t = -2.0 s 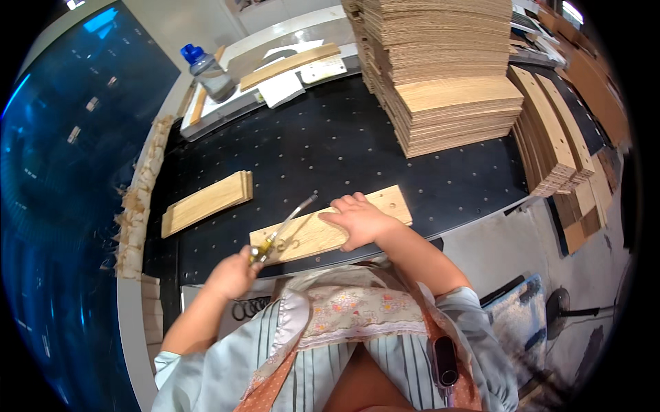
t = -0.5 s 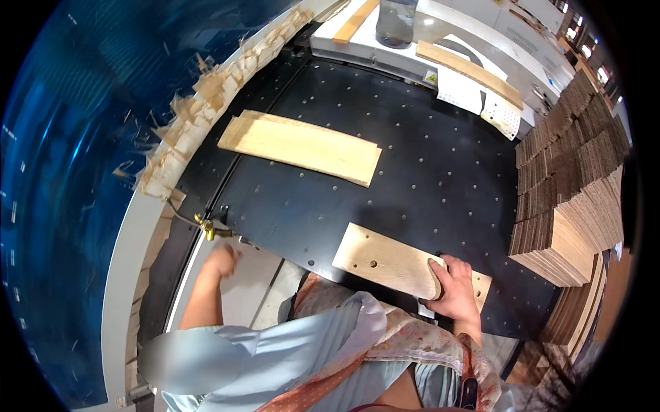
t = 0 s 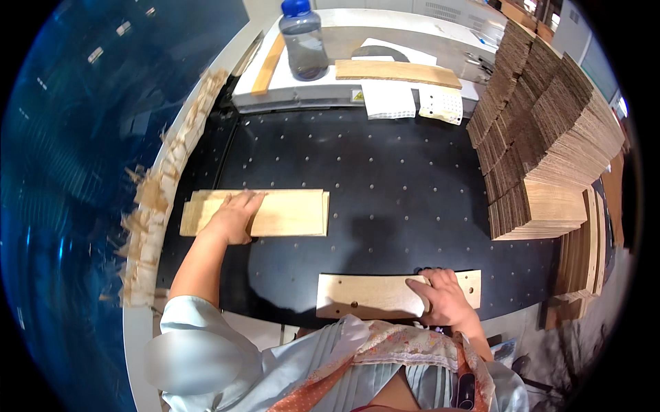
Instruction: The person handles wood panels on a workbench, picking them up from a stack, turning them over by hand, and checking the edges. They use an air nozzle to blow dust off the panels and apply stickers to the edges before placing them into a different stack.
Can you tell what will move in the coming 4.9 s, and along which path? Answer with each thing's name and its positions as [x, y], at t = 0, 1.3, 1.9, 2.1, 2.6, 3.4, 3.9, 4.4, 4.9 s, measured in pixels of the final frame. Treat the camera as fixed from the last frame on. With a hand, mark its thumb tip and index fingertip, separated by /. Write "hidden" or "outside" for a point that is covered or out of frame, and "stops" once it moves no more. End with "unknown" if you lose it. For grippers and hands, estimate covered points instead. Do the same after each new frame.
drilled wood panel: [397, 295] [408, 286] [402, 278] [401, 277] [400, 273] [407, 277] [402, 278] stops
plain wood panel: [258, 211] [273, 120] [274, 119] [275, 118] [273, 118] [276, 117] [246, 120] stops
small pile of plain wood panels: [256, 220] [256, 220] [256, 220] [256, 220] [256, 220] [256, 220] [259, 203] [281, 212] [284, 211]
left hand: [247, 241]/[261, 195] [291, 120]/[275, 121] [286, 121]/[273, 120] [282, 118]/[278, 116] [279, 119]/[276, 118] [281, 117]/[277, 119] [289, 225]/[303, 185] [326, 227]/[338, 182] [328, 223]/[339, 178]
right hand: [425, 315]/[412, 283] [420, 292]/[423, 285] [422, 293]/[410, 279] [421, 295]/[411, 278] [418, 291]/[408, 274] [419, 292]/[406, 272] [407, 298]/[399, 262] [408, 302]/[403, 266] [404, 299]/[396, 263]

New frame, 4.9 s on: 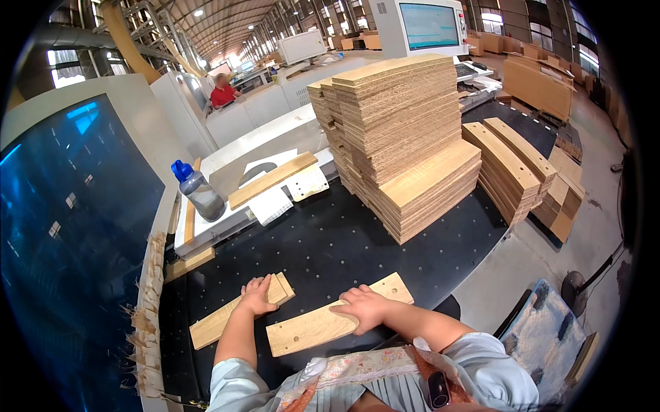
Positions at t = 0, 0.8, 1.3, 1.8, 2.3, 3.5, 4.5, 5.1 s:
drilled wood panel: [340, 317] [343, 313] [348, 312] [333, 308] [308, 322] stops
left hand: [276, 309]/[267, 275] [330, 342]/[327, 305] [326, 343]/[326, 306] [312, 341]/[307, 308] [284, 358]/[278, 323] [284, 220]/[280, 213] [273, 213]/[273, 210] [273, 212]/[273, 207]
right hand: [359, 331]/[333, 309] [402, 288]/[406, 260] [413, 306]/[409, 291] [392, 297]/[384, 286] [369, 317]/[357, 298] [283, 200]/[278, 194] [279, 209]/[273, 202] [272, 209]/[268, 205]

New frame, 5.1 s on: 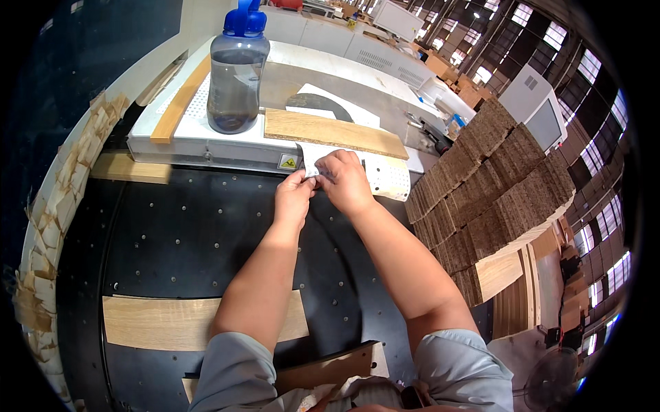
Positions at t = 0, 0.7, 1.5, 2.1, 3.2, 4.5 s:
left hand: [314, 177]/[317, 171] [308, 174]/[308, 169] [307, 175]/[307, 157] [299, 169]/[297, 165] [309, 173]/[309, 167] [304, 160]/[299, 156]
right hand: [322, 177]/[321, 167] [351, 176]/[356, 158] [349, 169]/[350, 158] [348, 171]/[350, 162] [338, 172]/[340, 165] [351, 171]/[356, 155]

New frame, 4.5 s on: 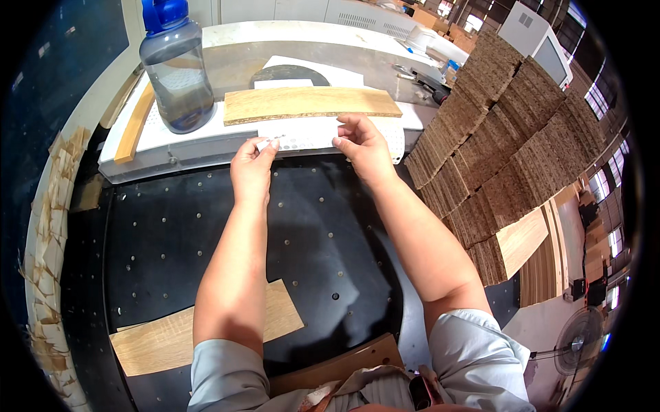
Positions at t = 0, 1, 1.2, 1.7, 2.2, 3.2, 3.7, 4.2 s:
white sticker sheet: [299, 135] [299, 137] [298, 138] [299, 138] [305, 137] [276, 135] stops
left hand: [277, 141]/[272, 137] [280, 143]/[275, 139] [281, 143]/[276, 139] [282, 142]/[277, 139] [284, 143]/[280, 138] [288, 144]/[286, 135] [291, 141]/[289, 134] [293, 141]/[292, 135]
right hand: [334, 141]/[336, 122] [330, 142]/[330, 136] [332, 142]/[330, 137] [332, 142]/[332, 138] [342, 147]/[345, 141] [290, 141]/[276, 133] [288, 143]/[276, 136] [289, 144]/[279, 139]

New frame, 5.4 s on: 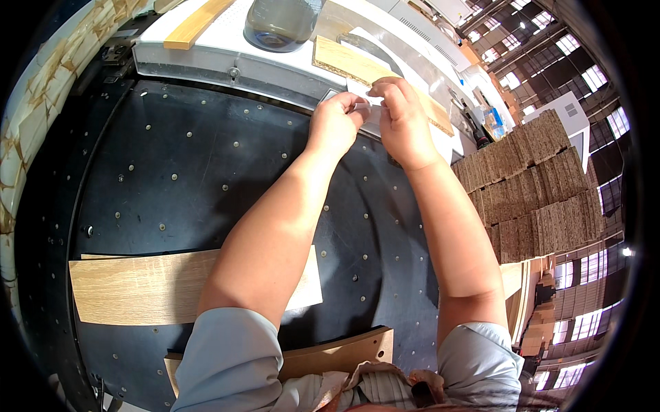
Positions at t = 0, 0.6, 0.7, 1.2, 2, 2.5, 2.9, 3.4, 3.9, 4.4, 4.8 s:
white sticker sheet: [367, 104] [375, 110] [378, 109] [378, 121] stops
small round white stickers: hidden hidden hidden [461, 275] [475, 367] [500, 336] [503, 333] [502, 335] [499, 336] stops
left hand: [366, 110]/[365, 105] [364, 113]/[364, 104] [364, 112]/[362, 102] [334, 96]/[313, 77] [487, 335]/[508, 329] [487, 327]/[509, 321] stops
right hand: [389, 111]/[374, 93] [396, 115]/[398, 95] [398, 120]/[408, 96] [476, 281]/[479, 259] [479, 367]/[478, 366] [500, 336]/[500, 336] [503, 334]/[503, 334] [502, 335]/[504, 336] [499, 335]/[501, 337] [502, 339]/[503, 341] [500, 340]/[501, 342]

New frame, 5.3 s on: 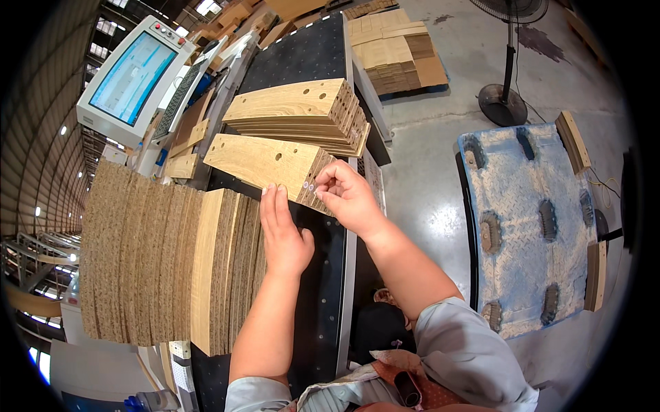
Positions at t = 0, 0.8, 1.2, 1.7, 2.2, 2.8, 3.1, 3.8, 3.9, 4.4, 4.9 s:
left hand: [297, 230]/[281, 187] [302, 231]/[284, 188] [312, 207]/[298, 174] [327, 203]/[292, 183] [332, 197]/[318, 177] [287, 192]/[307, 193] [291, 193]/[306, 193] [291, 190]/[306, 194] [296, 188]/[309, 191] [293, 200]/[301, 203] [295, 202]/[303, 204]
right hand: [318, 192]/[320, 183] [323, 189]/[342, 168] [355, 191]/[362, 184] [359, 167]/[353, 136] [354, 160]/[343, 137] [340, 182]/[339, 168] [325, 192]/[324, 188] [339, 170]/[339, 145] [345, 165]/[339, 140] [341, 182]/[339, 170] [330, 196]/[331, 199]

